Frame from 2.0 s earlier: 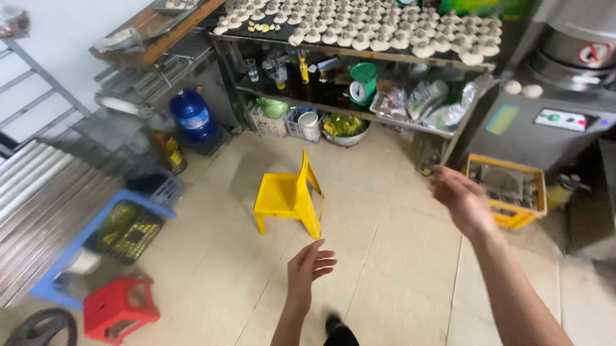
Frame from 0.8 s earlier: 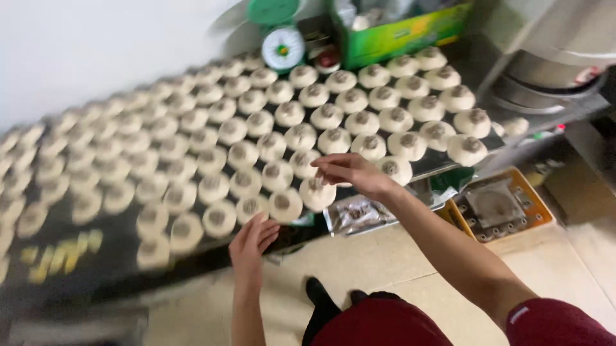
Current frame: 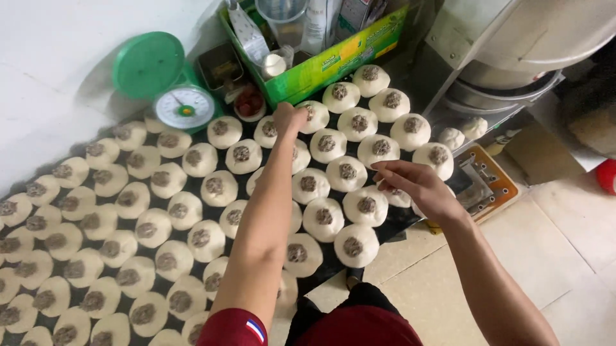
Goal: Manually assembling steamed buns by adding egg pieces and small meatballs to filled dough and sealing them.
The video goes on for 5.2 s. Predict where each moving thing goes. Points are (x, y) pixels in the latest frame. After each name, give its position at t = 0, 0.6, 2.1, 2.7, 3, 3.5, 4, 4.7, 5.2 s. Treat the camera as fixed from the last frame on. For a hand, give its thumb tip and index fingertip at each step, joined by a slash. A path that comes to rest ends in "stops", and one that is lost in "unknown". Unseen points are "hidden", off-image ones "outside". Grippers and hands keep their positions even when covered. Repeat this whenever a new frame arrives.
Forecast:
meat-filled dough bun: (313, 116) (318, 105) outside outside outside outside outside (74, 334) (68, 330)
left hand: (301, 110)/(296, 114) (329, 115)/(306, 101) outside outside outside outside/(77, 333) (81, 339)/(103, 318) (103, 312)/(118, 295) (95, 315)/(117, 296)
right hand: (386, 175)/(375, 167) (383, 152)/(370, 149) outside outside outside (94, 339)/(69, 336) (119, 319)/(97, 300) (131, 306)/(124, 300) (124, 304)/(125, 297)

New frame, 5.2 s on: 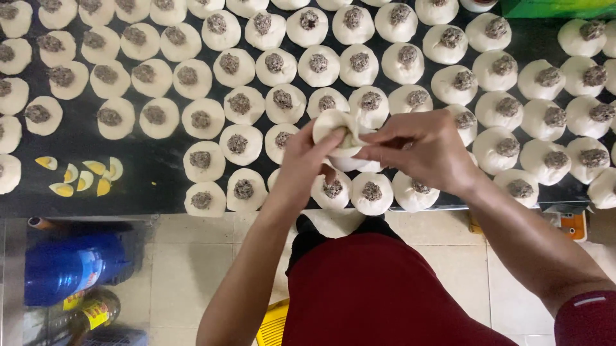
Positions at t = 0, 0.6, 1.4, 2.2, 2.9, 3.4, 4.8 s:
meat-filled dough bun: (340, 137) (337, 155) (300, 180) (548, 171) hidden hidden hidden
meat-filled dough bun: (582, 37) (582, 37) (582, 37) (582, 37) hidden hidden (303, 214)
left hand: (337, 134)/(346, 127) (305, 145)/(338, 129) (289, 138)/(340, 151) (463, 112)/(489, 133) outside outside (277, 213)/(289, 194)
right hand: (368, 143)/(368, 135) (367, 152)/(365, 143) (331, 186)/(325, 173) (500, 178)/(499, 168) outside (576, 198)/(577, 201) unknown

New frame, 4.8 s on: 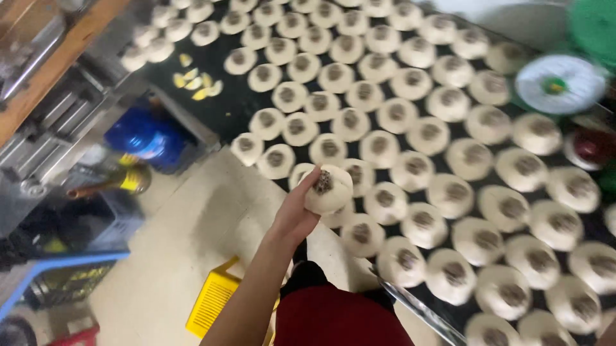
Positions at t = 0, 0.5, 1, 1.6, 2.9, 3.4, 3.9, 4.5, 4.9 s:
meat-filled dough bun: (327, 189) (224, 172) (223, 172) (277, 143) (321, 154) (323, 169) (330, 162) (339, 171) (341, 165)
boiled egg wedge: (216, 88) (216, 88) (227, 90) (223, 108) (298, 124) hidden hidden hidden hidden
left hand: (312, 168)/(328, 165) (197, 154)/(211, 150) (190, 151)/(205, 149) (243, 117)/(258, 112) (309, 134)/(326, 123) (315, 151)/(334, 144) (325, 144)/(337, 142) (326, 148)/(341, 146) (312, 122)/(335, 136)

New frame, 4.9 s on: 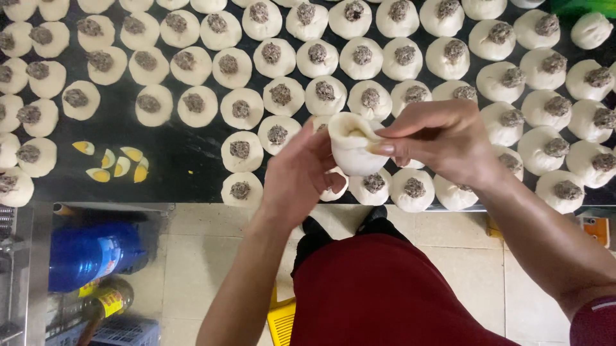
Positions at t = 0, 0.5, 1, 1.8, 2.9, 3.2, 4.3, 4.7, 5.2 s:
meat-filled dough bun: (357, 144) (349, 166) (345, 162) (508, 166) outside outside hidden hidden hidden
meat-filled dough bun: hidden hidden hidden outside outside outside (348, 202) (151, 279) (135, 272)
boiled egg wedge: (141, 171) (141, 171) (141, 171) (141, 171) (141, 171) (141, 171) (141, 171) (141, 171) (148, 147)
left hand: (329, 128)/(351, 124) (348, 159)/(362, 123) (307, 133)/(353, 136) (479, 125)/(492, 102) outside outside (300, 170)/(308, 154) (193, 230)/(202, 214) (181, 240)/(193, 224)
right hand: (389, 149)/(387, 143) (369, 166)/(368, 159) (365, 186)/(351, 135) (538, 175)/(544, 166) outside outside (547, 26)/(542, 21) (211, 130)/(214, 125) (167, 149)/(178, 130)

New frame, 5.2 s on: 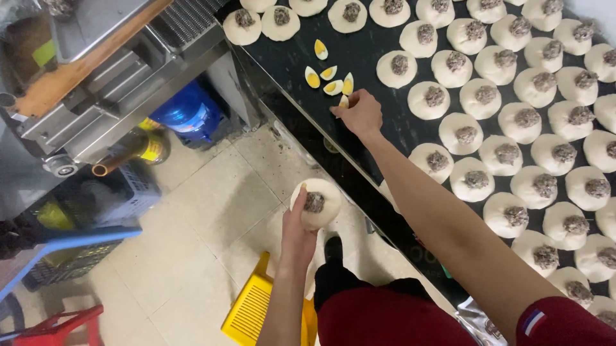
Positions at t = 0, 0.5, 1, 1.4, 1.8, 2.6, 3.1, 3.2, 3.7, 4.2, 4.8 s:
meat-filled dough bun: (316, 203) (386, 178) (454, 178) (509, 189) (514, 194) (513, 219) (512, 219) (519, 224) (526, 226) (533, 228) (531, 248)
boiled egg wedge: (343, 104) (388, 167) (448, 172) (493, 176) (509, 188) (508, 213) hidden hidden hidden hidden hidden
left hand: (300, 193)/(312, 188) (360, 160)/(379, 158) (423, 166)/(428, 156) (458, 170)/(458, 157) (472, 182)/(468, 166) (491, 211)/(492, 197) (483, 205)/(487, 198) (485, 214)/(498, 207) (505, 211)/(511, 203) (479, 193)/(503, 195) (503, 236)/(525, 224)
right hand: (333, 113)/(351, 106) (389, 179)/(385, 162) (473, 191)/(476, 169) (482, 209)/(489, 194) (496, 216)/(511, 194) (506, 227)/(510, 214) (499, 230)/(499, 220) (502, 233)/(501, 218) (516, 235)/(516, 226) (530, 236)/(529, 226) (529, 262)/(531, 248)

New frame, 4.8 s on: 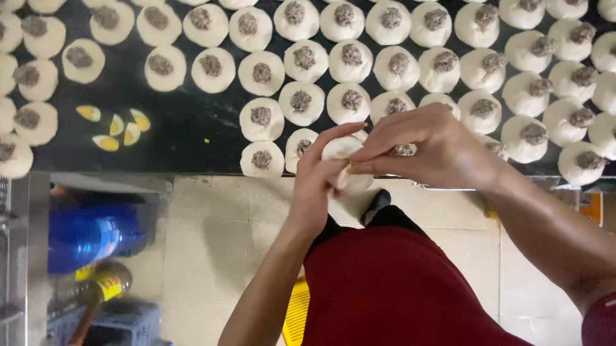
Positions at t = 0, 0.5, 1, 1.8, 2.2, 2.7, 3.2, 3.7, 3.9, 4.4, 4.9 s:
meat-filled dough bun: (347, 163) (449, 141) outside outside outside outside outside hidden hidden hidden hidden
meat-filled dough bun: hidden hidden outside outside outside outside (610, 137) (346, 244) (263, 287) (215, 258) (255, 189)
boiled egg wedge: (141, 120) (141, 120) (141, 120) (141, 120) (141, 120) (141, 120) (141, 120) (141, 120) (141, 120) (197, 119) (251, 179)
left hand: (339, 158)/(356, 128) (418, 102)/(462, 112) outside outside outside outside (449, 140)/(450, 124) (307, 208)/(308, 194) (262, 240)/(265, 228) (224, 227)/(241, 208) (265, 157)/(274, 144)
right hand: (367, 168)/(359, 156) (455, 167)/(465, 108) outside outside outside outside outside (346, 102)/(337, 91) (224, 124)/(221, 113) (213, 120)/(204, 103) (286, 165)/(266, 160)

